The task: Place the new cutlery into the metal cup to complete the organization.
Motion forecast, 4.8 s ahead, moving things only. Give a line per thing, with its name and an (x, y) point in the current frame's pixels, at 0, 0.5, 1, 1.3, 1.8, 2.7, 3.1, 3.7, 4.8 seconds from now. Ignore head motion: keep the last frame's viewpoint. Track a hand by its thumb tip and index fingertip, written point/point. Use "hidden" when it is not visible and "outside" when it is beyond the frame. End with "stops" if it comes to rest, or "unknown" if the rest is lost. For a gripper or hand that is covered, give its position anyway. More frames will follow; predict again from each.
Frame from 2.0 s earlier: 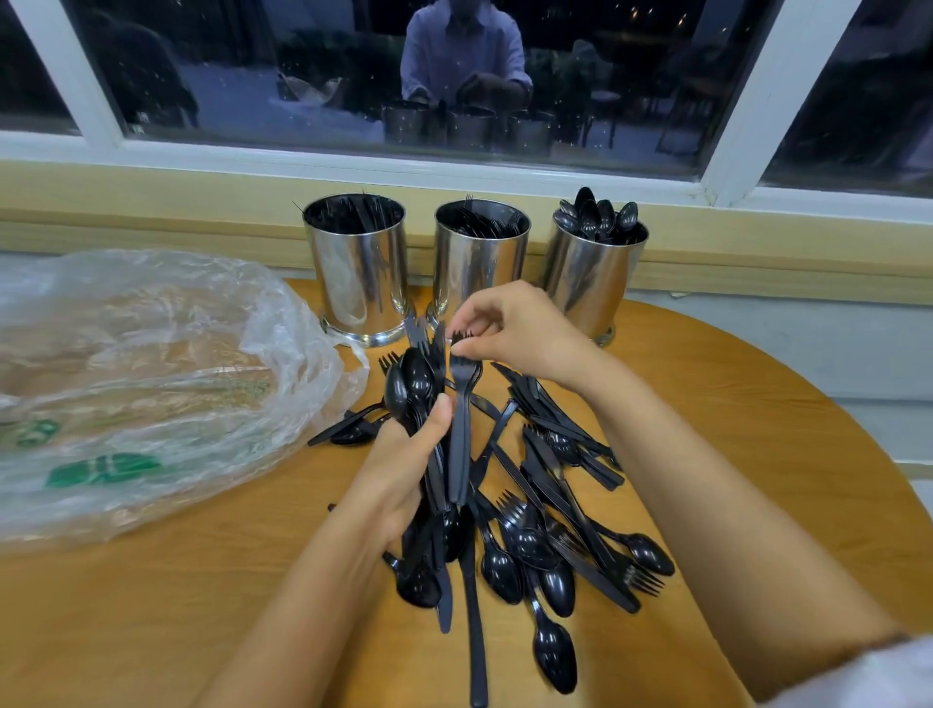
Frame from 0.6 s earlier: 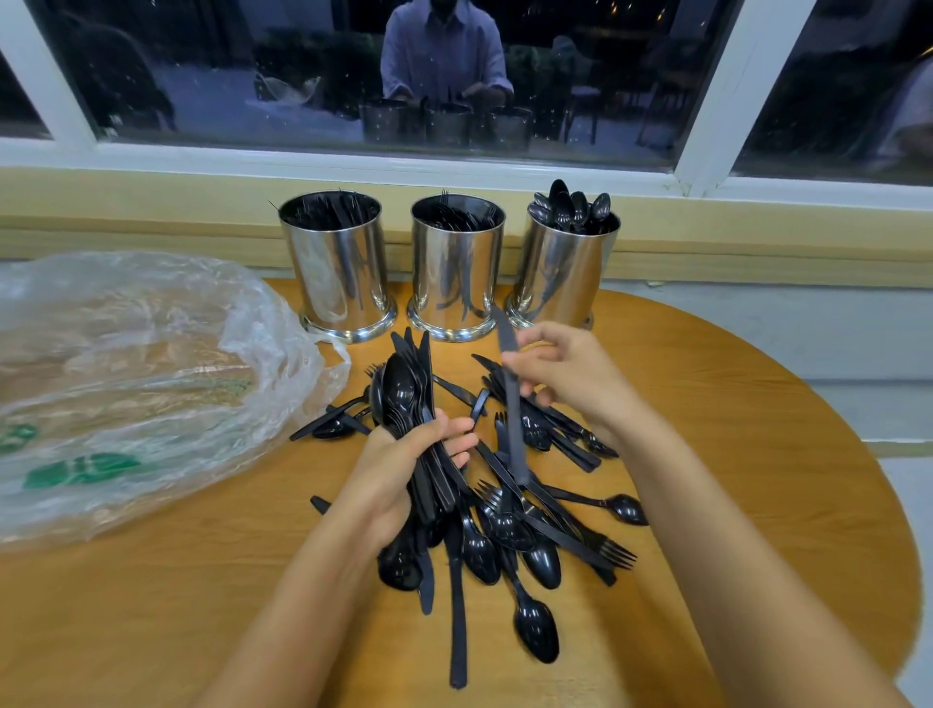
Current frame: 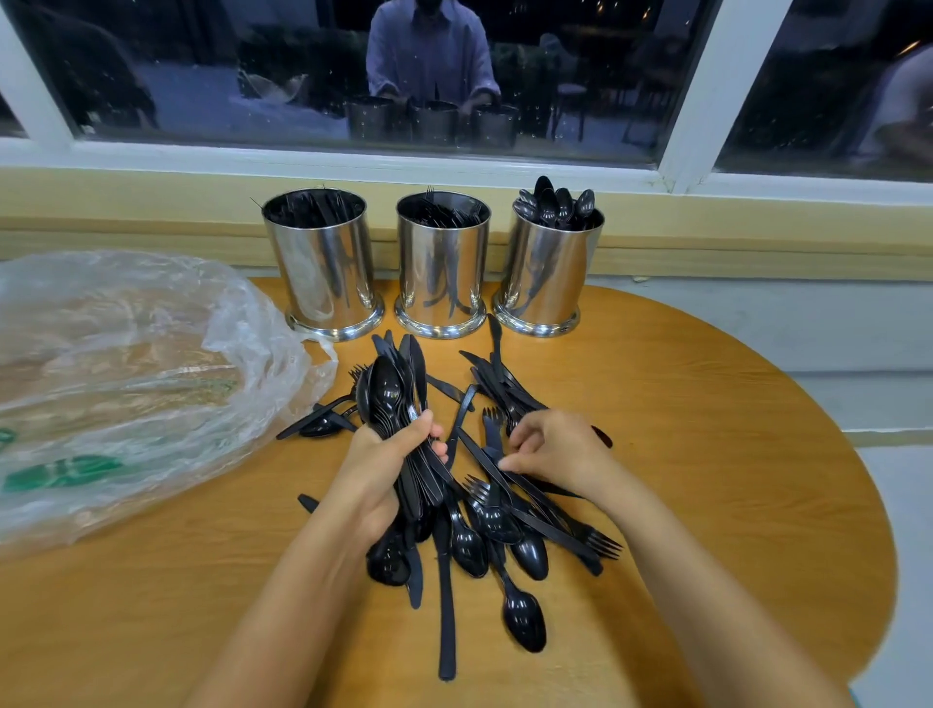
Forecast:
bunch of black plastic cutlery: (399, 423) (390, 421) (427, 418) (397, 422) (388, 419) (377, 397) (304, 398) (260, 335) (312, 379)
black plastic knife: (518, 479) (541, 395) (457, 401) (413, 401) hidden hidden hidden hidden hidden
black plastic fork: (561, 515) (556, 403) (478, 415) (478, 379) (415, 384) hidden hidden hidden hidden
bunch of black plastic knives: hidden hidden hidden hidden hidden (405, 360) (375, 363) (335, 134) (316, 205)
left hand: (433, 413)/(441, 425) (424, 419)/(434, 432) (465, 418)/(472, 417) (433, 414)/(444, 419) (412, 396)/(430, 407) (418, 393)/(438, 407) (344, 375)/(353, 368) (287, 306)/(295, 312) (372, 373)/(398, 364)
right hand: (496, 465)/(507, 448) (539, 343)/(534, 339) (455, 351)/(454, 356) (505, 306)/(505, 316) (443, 403)/(441, 405) (370, 301)/(363, 337) (362, 292)/(326, 312) (353, 43)/(344, 93) (299, 313)/(316, 343)

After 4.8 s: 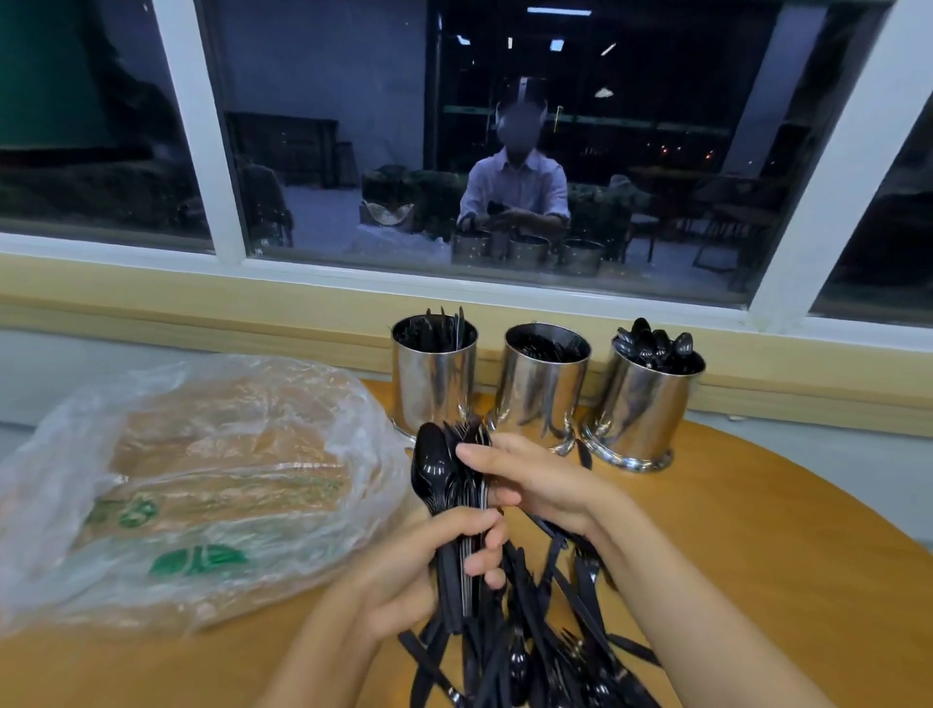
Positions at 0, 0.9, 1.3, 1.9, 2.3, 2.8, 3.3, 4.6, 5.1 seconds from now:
bunch of black plastic cutlery: (449, 514) (472, 509) (482, 491) (475, 439) (470, 441) (483, 462) (479, 467) (551, 478) (575, 486)
bunch of black plastic forks: (472, 489) (523, 488) (529, 485) (564, 317) (540, 338) (546, 343) stops
left hand: (507, 518)/(527, 508) (513, 481)/(519, 482) (527, 464)/(519, 461) (498, 424)/(511, 426) (495, 430)/(509, 430) (515, 431)/(528, 435) (509, 446)/(515, 442) (591, 467)/(589, 495) (622, 491)/(607, 510)
right hand: (445, 449)/(451, 476) (506, 443)/(500, 474) (512, 441)/(528, 464) (575, 264)/(579, 284) (519, 338)/(537, 316) (508, 385)/(503, 391) (527, 361)/(519, 357) (542, 433)/(535, 433) (567, 442)/(559, 434)

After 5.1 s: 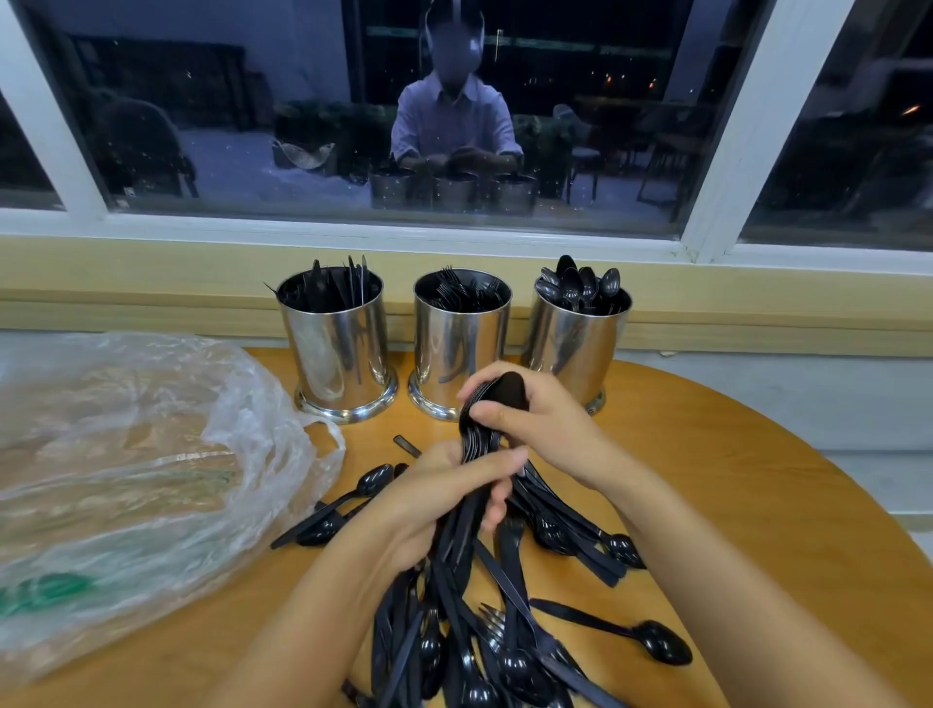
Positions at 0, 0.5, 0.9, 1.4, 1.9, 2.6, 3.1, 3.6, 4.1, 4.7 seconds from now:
bunch of black plastic cutlery: (478, 455) (548, 369) (579, 285) (569, 295) (577, 294) stops
black plastic knife: hidden hidden (457, 478) (457, 478) (444, 472) (461, 408) (418, 523) (374, 512) (360, 535) (308, 549)
black plastic fork: hidden hidden hidden hidden hidden hidden (513, 595) (508, 593) (387, 530) (246, 611)
left hand: (530, 457)/(512, 480) (514, 410)/(494, 396) (437, 453)/(440, 443) (433, 461)/(440, 454) (351, 509)/(358, 491) (386, 508)/(403, 494) (436, 525)/(444, 549) (365, 533)/(399, 536) (389, 517)/(401, 518) (306, 546)/(345, 537)
right hand: (470, 406)/(460, 398) (564, 319)/(567, 316) (587, 250)/(597, 253) (546, 316)/(563, 275) (444, 496)/(439, 478) (464, 418)/(462, 415) (428, 506)/(426, 491) (484, 529)/(483, 513) (456, 531)/(460, 510) (409, 534)/(434, 507)

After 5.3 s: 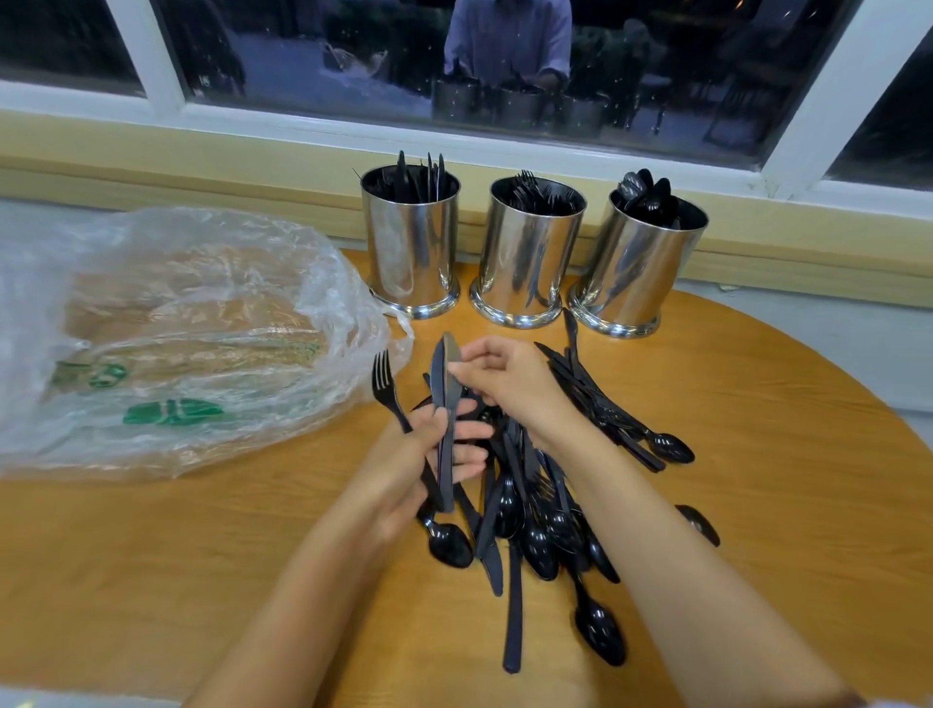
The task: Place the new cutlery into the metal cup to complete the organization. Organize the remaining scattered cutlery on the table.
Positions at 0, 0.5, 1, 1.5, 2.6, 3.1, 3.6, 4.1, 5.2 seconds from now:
black plastic knife: (437, 409) (383, 411) (419, 396) (368, 413) (422, 413) (363, 424) hidden hidden hidden
black plastic fork: (405, 423) (350, 433) (388, 418) (340, 427) (391, 424) (339, 435) (351, 439) hidden (356, 417)
black plastic knife: (449, 420) (387, 414) hidden hidden hidden hidden hidden hidden hidden
black plastic knife: hidden (456, 455) (447, 415) (375, 419) hidden hidden hidden hidden hidden
black plastic knife: hidden hidden hidden (459, 428) (452, 428) (375, 420) hidden hidden hidden
black plastic spoon: hidden hidden hidden hidden hidden (435, 386) (484, 320) (432, 381) (349, 431)
black plastic spoon: hidden hidden hidden hidden hidden hidden (446, 375) (446, 375) (463, 321)
left hand: (448, 407)/(478, 405) (398, 419)/(421, 410) (430, 401)/(458, 393) (380, 406)/(399, 413) (435, 411)/(462, 413) (376, 417)/(396, 424) (391, 393)/(397, 429) (421, 359)/(447, 388) (385, 394)/(403, 388)
right hand: (448, 364)/(454, 360) (458, 396)/(473, 371) (455, 331)/(448, 326) (486, 394)/(470, 375) (454, 348)/(451, 355) (430, 403)/(426, 383) (481, 320)/(471, 312) (452, 401)/(447, 390) (473, 305)/(471, 298)

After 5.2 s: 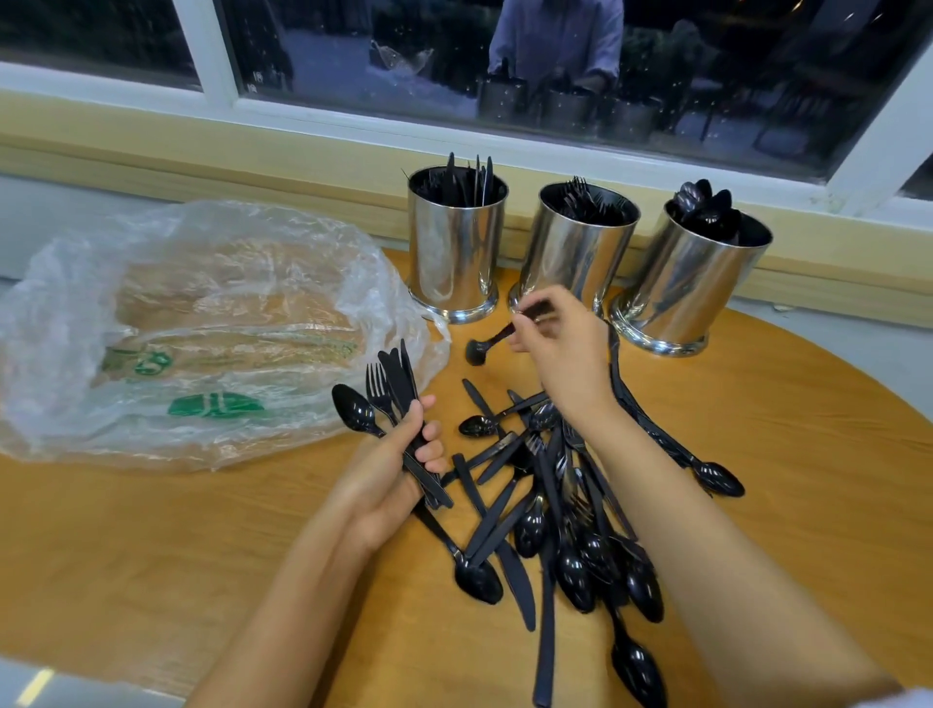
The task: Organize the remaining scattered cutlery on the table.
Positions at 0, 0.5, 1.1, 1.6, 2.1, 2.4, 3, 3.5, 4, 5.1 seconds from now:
black plastic fork: (398, 426) (426, 420) (488, 433) (414, 426) (431, 425) (456, 423) (460, 435) (407, 422) (416, 428) (400, 427)
black plastic spoon: (386, 438) (417, 432) (470, 461) (399, 437) (420, 435) (442, 434) (451, 457) (392, 438) (405, 442) hidden
black plastic spoon: (507, 331) (481, 430) (467, 451) hidden hidden hidden hidden hidden hidden hidden
black plastic spoon: hidden (551, 411) (545, 407) (541, 405) (565, 314) (504, 422) (447, 442) hidden hidden hidden
black plastic spoon: hidden hidden hidden hidden (516, 437) (516, 437) (516, 437) (516, 437) (511, 427) (393, 436)
left hand: (424, 402)/(443, 396) (449, 373)/(479, 396) (522, 456)/(531, 457) (444, 410)/(467, 404) (462, 400)/(482, 401) (469, 384)/(512, 413) (505, 437)/(520, 433) (435, 407)/(457, 394) (447, 411)/(468, 400) (436, 414)/(456, 404)
right hand: (520, 316)/(518, 308) (483, 442)/(478, 417) (451, 395)/(433, 365) (568, 359)/(575, 354) (582, 256)/(580, 250) (477, 358)/(471, 349) (419, 383)/(412, 358) (539, 362)/(540, 361) (537, 380)/(546, 386) (506, 352)/(500, 339)

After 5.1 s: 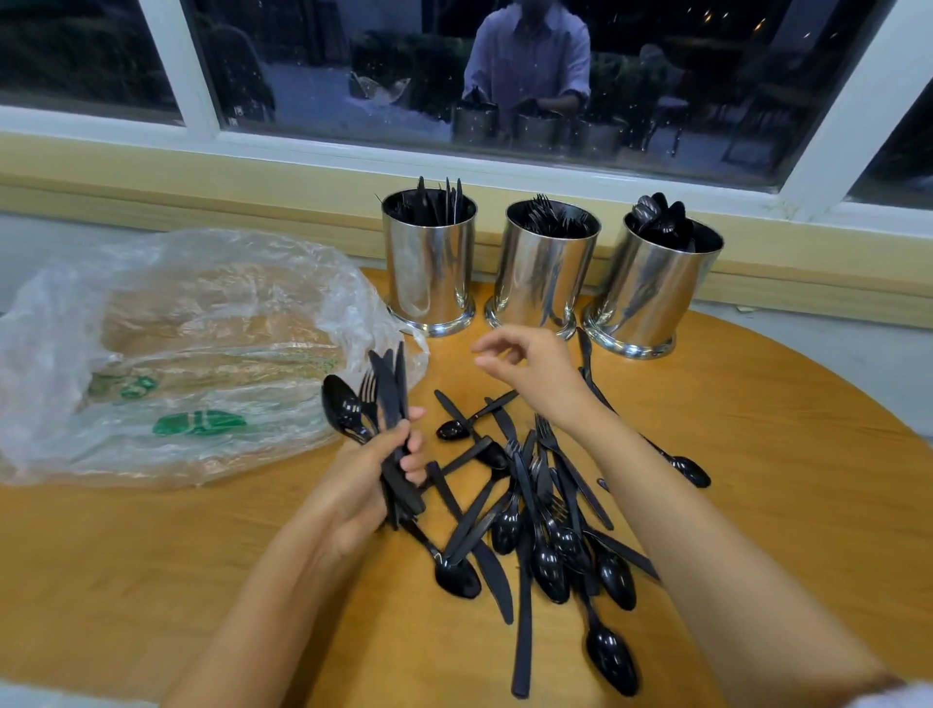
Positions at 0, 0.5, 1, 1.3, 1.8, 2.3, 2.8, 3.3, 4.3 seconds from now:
black plastic fork: (378, 435) (366, 439) (390, 434) (410, 429) (422, 440) (378, 439) (397, 443) hidden hidden
black plastic spoon: (499, 470) (491, 458) (503, 350) (468, 410) (415, 447) hidden hidden hidden hidden
black plastic spoon: (477, 416) (477, 416) (477, 416) (477, 416) (487, 409) (495, 404) (475, 391) (423, 448) (423, 443)
black plastic fork: hidden hidden (536, 411) (536, 411) (536, 411) (536, 411) (536, 411) (517, 408) (473, 400)
left hand: (412, 421)/(431, 411) (401, 428)/(419, 414) (427, 407)/(442, 410) (443, 398)/(464, 413) (463, 428)/(477, 423) (415, 425)/(429, 412) (424, 411)/(444, 421) (452, 427)/(465, 429) (439, 399)/(461, 400)
right hand: (477, 359)/(470, 348) (455, 429)/(434, 420) (514, 307)/(508, 304) (459, 343)/(456, 335) (409, 369)/(401, 356) (475, 419)/(457, 391) (462, 339)/(462, 329) (426, 385)/(428, 360) (480, 422)/(484, 416)

